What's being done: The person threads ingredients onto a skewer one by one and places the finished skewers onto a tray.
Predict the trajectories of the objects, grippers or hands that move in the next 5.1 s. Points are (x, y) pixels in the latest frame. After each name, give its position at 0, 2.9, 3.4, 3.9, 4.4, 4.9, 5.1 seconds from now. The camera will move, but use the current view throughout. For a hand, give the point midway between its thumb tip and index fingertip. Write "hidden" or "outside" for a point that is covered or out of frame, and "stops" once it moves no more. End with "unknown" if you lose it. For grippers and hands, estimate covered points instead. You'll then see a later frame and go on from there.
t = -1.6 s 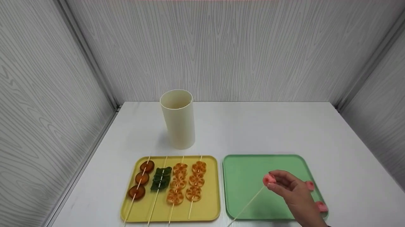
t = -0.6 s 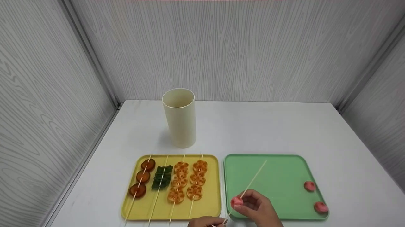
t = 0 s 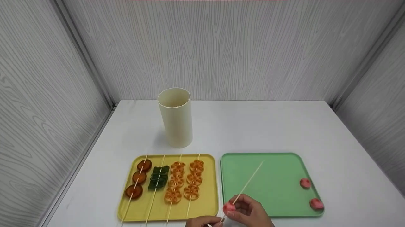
wooden skewer: (242, 192) (244, 197) (245, 198) (242, 197) (237, 197) stops
pink ball: (229, 209) (223, 218) (223, 219) (221, 217) (218, 214) stops
pink ball: (306, 183) (272, 166) (270, 169) (272, 172) (268, 169) (268, 172) (269, 173)
left hand: (220, 216) (216, 225) (218, 225) unknown
right hand: (226, 202) (270, 160) (268, 162) (265, 162) (264, 163) (263, 166) (264, 168)

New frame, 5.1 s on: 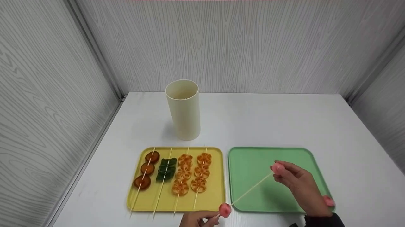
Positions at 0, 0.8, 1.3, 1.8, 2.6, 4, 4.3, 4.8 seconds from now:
wooden skewer: (245, 194) (247, 196) (251, 193) (255, 190) (253, 184) (247, 186) (245, 183) (255, 192)
pink ball: (225, 210) (227, 212) (231, 210) (238, 207) (236, 202) (230, 202) (227, 201) (232, 207)
pink ball: (278, 169) (278, 169) (282, 166) (271, 174) (245, 191) (239, 193) (236, 191) (244, 199)
pink ball: (328, 201) (328, 201) (328, 201) (328, 201) (328, 201) hidden (313, 191) (308, 172)
left hand: (217, 212) (219, 215) (224, 213) (231, 210) (230, 204) (221, 205) (219, 204) (222, 208)
right hand: (273, 163) (275, 165) (280, 161) (266, 169) (239, 185) (319, 195) (306, 182) (305, 166)

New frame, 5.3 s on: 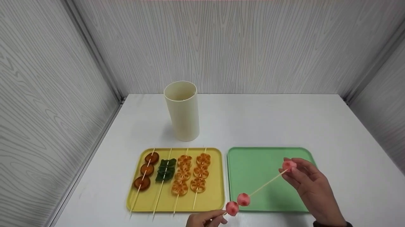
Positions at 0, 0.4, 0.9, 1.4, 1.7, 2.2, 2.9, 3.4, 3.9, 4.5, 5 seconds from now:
wooden skewer: (256, 192) (254, 192) (252, 191) (249, 188) (248, 186) (247, 184) (242, 184) (235, 177) (217, 173) (213, 170) (214, 171)
pink ball: (232, 208) (231, 209) (228, 208) (227, 206) (225, 205) (228, 202) (228, 202) (227, 198) (216, 181) stops
pink ball: (244, 200) (242, 200) (240, 199) (238, 196) (236, 195) (239, 192) (237, 190) (232, 184) (218, 168) (213, 170) (214, 171)
pink ball: (289, 166) (288, 167) (284, 164) (280, 161) (274, 163) (255, 171) (242, 180) (234, 171) (217, 159) (213, 162) (213, 162)
left hand: (222, 210) (221, 210) (219, 209) (218, 207) (217, 207) (220, 205) (222, 207) (225, 206) (214, 187) stops
right hand: (289, 161) (291, 161) (289, 160) (281, 157) (274, 159) (256, 167) (242, 173) (236, 164) (250, 168) (259, 176) (262, 180)

